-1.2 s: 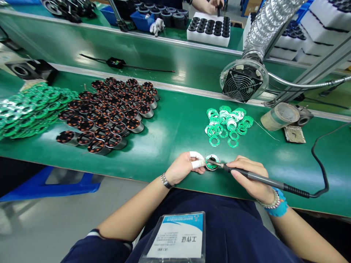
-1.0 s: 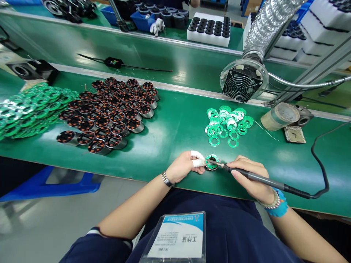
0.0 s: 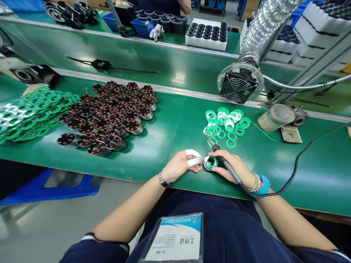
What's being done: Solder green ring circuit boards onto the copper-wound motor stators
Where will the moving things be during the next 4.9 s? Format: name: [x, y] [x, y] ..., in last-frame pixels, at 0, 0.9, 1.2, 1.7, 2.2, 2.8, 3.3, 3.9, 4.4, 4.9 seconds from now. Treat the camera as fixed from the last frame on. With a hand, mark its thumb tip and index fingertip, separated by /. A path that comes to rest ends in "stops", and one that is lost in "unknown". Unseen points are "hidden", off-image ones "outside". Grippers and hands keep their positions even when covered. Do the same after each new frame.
soldering iron: [227, 164] [242, 180] [254, 181] [253, 183] [301, 149] [270, 151] [242, 152] [230, 159] [226, 165] [226, 168]
motor stator with green ring board: [210, 163] [211, 164] [211, 164] [211, 164] [213, 164] [206, 118] [191, 77] [160, 70] stops
copper-wound motor stator: hidden hidden hidden hidden hidden hidden hidden [131, 123] [183, 159] [189, 162]
green ring circuit board: [231, 142] [231, 142] [231, 142] [231, 142] [231, 142] [231, 142] [232, 144] [221, 154] [218, 159] [216, 162]
left hand: [203, 162]/[201, 161] [208, 167]/[205, 168] [208, 167]/[204, 168] [208, 167]/[204, 168] [207, 167]/[202, 168] [205, 128]/[203, 112] [195, 84]/[186, 69] [143, 130]/[138, 123] [181, 163]/[185, 161] [195, 174]/[185, 154]
right hand: [212, 168]/[211, 155] [225, 170]/[220, 166] [234, 175]/[228, 170] [233, 178]/[225, 174] [285, 136]/[286, 129] [260, 145]/[259, 142] [232, 149]/[235, 140] [219, 160]/[223, 149] [216, 163]/[217, 153] [216, 168]/[215, 158]

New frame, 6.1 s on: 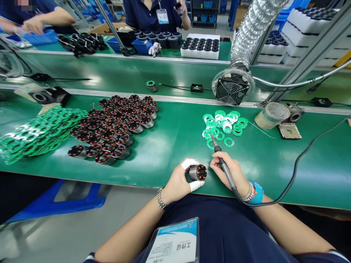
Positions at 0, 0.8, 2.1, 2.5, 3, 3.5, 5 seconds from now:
soldering iron: [225, 168] [251, 172] [250, 173] [250, 172] [233, 174] [238, 167] [219, 168]
copper-wound motor stator: [198, 172] [200, 162] [200, 162] [200, 161] [199, 161] [205, 166] [205, 166]
left hand: [204, 183]/[200, 167] [201, 169]/[207, 156] [201, 169]/[206, 156] [201, 169]/[206, 156] [203, 170]/[205, 156] [207, 174]/[204, 159] [197, 164]/[196, 161]
right hand: [214, 166]/[212, 157] [235, 169]/[231, 165] [233, 171]/[229, 168] [234, 169]/[231, 163] [227, 169]/[219, 161] [217, 168]/[220, 152] [205, 174]/[203, 159]

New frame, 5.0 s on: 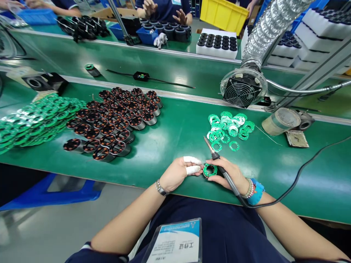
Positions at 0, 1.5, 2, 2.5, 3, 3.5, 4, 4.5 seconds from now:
soldering iron: [225, 174] [254, 186] [251, 184] [226, 176] [229, 180] [228, 179] [224, 182] [224, 182]
left hand: [202, 169]/[201, 164] [207, 172]/[203, 174] [206, 172]/[203, 175] [207, 172]/[202, 173] [205, 179]/[207, 174] [200, 184]/[202, 179] [200, 192]/[201, 191] [200, 176]/[201, 177]
right hand: [209, 179]/[209, 163] [233, 181]/[227, 175] [230, 181]/[224, 177] [214, 179]/[207, 169] [213, 179]/[215, 165] [213, 177]/[216, 164] [209, 180]/[212, 167] [209, 180]/[212, 167]

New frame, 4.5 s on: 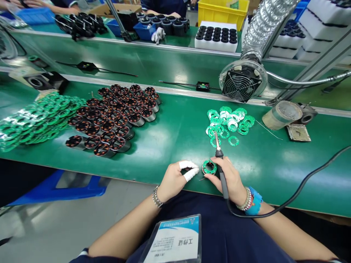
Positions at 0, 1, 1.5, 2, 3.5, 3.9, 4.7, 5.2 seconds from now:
soldering iron: [222, 176] [235, 175] [250, 180] [235, 173] [243, 184] [251, 192] [295, 159] [284, 151]
copper-wound motor stator: [209, 168] [207, 167] [205, 166] [204, 166] [205, 168] [203, 167] [210, 168] [215, 90]
green ring circuit board: [210, 167] [206, 165] [204, 165] [204, 164] [205, 166] [203, 166] [211, 166] [217, 87]
left hand: [199, 171]/[200, 171] [206, 167]/[204, 170] [204, 168]/[203, 171] [206, 167]/[203, 170] [204, 172]/[201, 175] [204, 172]/[201, 174] [206, 175]/[200, 167] [209, 111]/[202, 93]
right hand: [208, 174]/[211, 161] [221, 165]/[216, 161] [228, 174]/[221, 170] [219, 172]/[215, 162] [224, 173]/[218, 169] [229, 186]/[221, 181] [275, 147]/[274, 140] [270, 139]/[270, 135]

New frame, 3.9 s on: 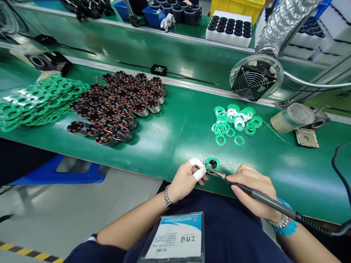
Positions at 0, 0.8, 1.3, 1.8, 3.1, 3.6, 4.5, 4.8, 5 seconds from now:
soldering iron: [259, 196] [305, 165] [293, 155] [247, 150] [236, 175] [242, 176] [258, 185] [268, 181] [266, 180]
copper-wound motor stator: [212, 166] [219, 168] [235, 80] [198, 69] stops
green ring circuit board: [212, 164] [220, 165] [237, 77] [199, 65] stops
green ring circuit board: [239, 140] [239, 140] [239, 140] [236, 142] [226, 164] stops
left hand: [207, 170]/[204, 172] [210, 173]/[203, 164] [217, 108]/[210, 88] [211, 85]/[203, 66] [200, 174]/[196, 151] [209, 175]/[207, 151] [210, 173]/[213, 159] [210, 170]/[213, 155] [210, 170]/[213, 155]
right hand: [235, 187]/[227, 181] [285, 151]/[284, 143] [279, 142]/[279, 138] [243, 149]/[238, 143] [227, 169]/[225, 159] [231, 168]/[229, 160] [243, 172]/[238, 168] [250, 174]/[246, 169] [247, 175]/[242, 171]

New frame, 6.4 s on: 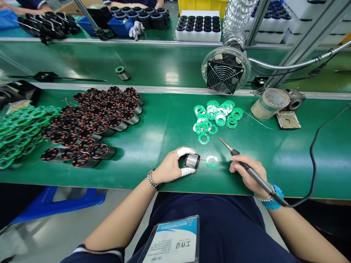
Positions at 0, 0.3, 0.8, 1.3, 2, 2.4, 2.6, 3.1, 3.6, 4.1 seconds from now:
soldering iron: [252, 172] [240, 173] [233, 168] [213, 166] [211, 165] [208, 170] [231, 175] [239, 176] [238, 177] [219, 167]
copper-wound motor stator: [192, 161] [196, 165] [199, 167] [196, 168] [196, 171] [195, 169] [198, 168] stops
green ring circuit board: [212, 161] [216, 164] [211, 165] [199, 166] [197, 169] [196, 167] [201, 165] stops
left hand: [195, 171]/[196, 155] [200, 177]/[199, 158] [206, 176]/[200, 159] [202, 175]/[196, 162] [198, 168]/[194, 166] [195, 164]/[193, 165] stops
right hand: [234, 165]/[229, 159] [225, 166]/[220, 161] [210, 173]/[209, 156] [197, 179]/[193, 162] [198, 163]/[192, 156] [200, 164]/[193, 156] [213, 167]/[208, 164] [218, 172]/[211, 168] [218, 173]/[210, 170] [204, 170]/[198, 159]

